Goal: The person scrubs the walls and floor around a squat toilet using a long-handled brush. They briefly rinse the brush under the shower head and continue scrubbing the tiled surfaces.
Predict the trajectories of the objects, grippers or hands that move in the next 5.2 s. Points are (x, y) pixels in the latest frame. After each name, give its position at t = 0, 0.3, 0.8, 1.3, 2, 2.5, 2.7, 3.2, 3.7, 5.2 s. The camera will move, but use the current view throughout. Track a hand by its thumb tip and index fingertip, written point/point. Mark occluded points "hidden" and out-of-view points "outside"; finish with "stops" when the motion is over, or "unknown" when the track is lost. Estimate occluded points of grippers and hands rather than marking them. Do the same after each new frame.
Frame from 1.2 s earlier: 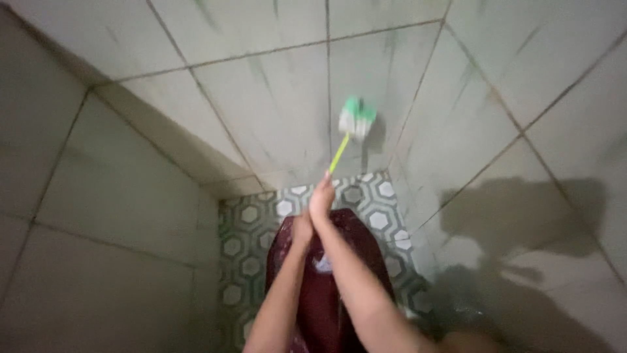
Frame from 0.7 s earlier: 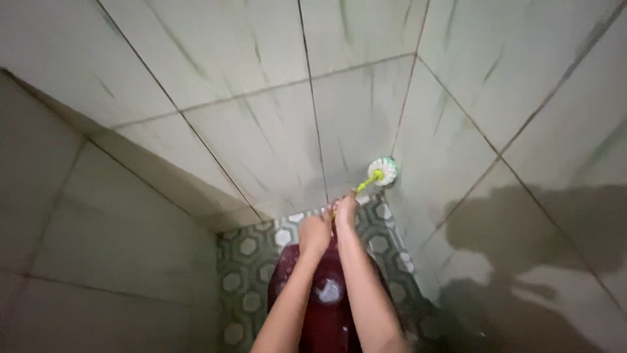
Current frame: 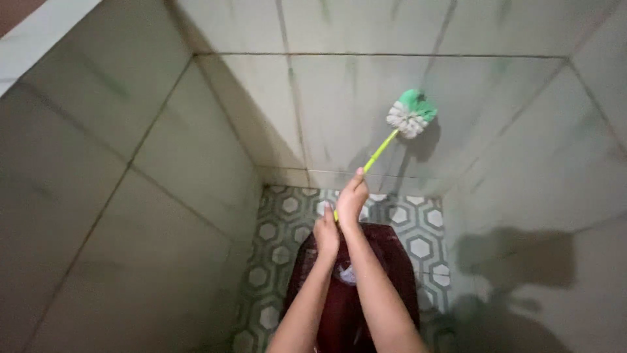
green and white toilet brush with yellow-green handle: (388, 141) (250, 127) (174, 169) (166, 150) (138, 166) (154, 145) (150, 256) (169, 133) (184, 121) (228, 177)
left hand: (328, 205)/(336, 222) (273, 209)/(299, 208) (240, 224)/(252, 221) (231, 229)/(237, 219) (216, 241)/(220, 234) (208, 233)/(218, 228) (219, 263)/(230, 257) (214, 231)/(226, 227) (219, 207)/(232, 204) (260, 240)/(273, 245)
right hand: (361, 170)/(348, 188) (261, 162)/(265, 176) (195, 201)/(208, 211) (187, 192)/(195, 199) (160, 218)/(174, 224) (167, 208)/(175, 217) (194, 223)/(198, 229) (182, 184)/(196, 201) (192, 159)/(200, 176) (241, 203)/(246, 201)

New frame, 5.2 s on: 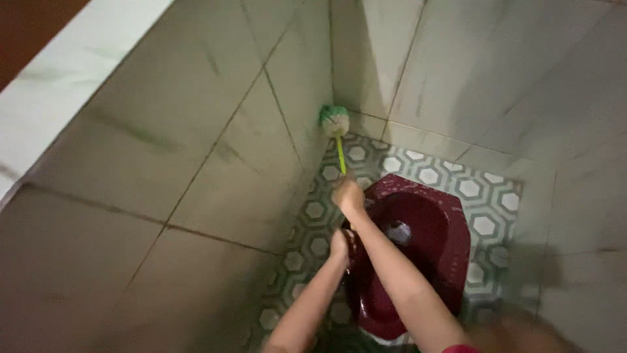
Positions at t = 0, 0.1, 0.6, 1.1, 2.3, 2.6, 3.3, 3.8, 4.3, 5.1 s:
green and white toilet brush with yellow-green handle: (340, 149) (339, 152) (367, 167) (463, 208) (525, 304) (538, 345) (537, 342) (537, 330) (542, 315) (574, 339)
left hand: (338, 223)/(349, 236) (338, 223)/(347, 235) (362, 204)/(374, 209) (400, 208)/(404, 211) (504, 313)/(502, 320) (528, 344)/(529, 350) (539, 343)/outside outside outside outside
right hand: (341, 180)/(343, 180) (345, 185)/(347, 185) (373, 188)/(373, 191) (467, 223)/(475, 232) (518, 331)/(521, 333) outside outside (527, 344)/(528, 343) (534, 348)/(530, 341) outside

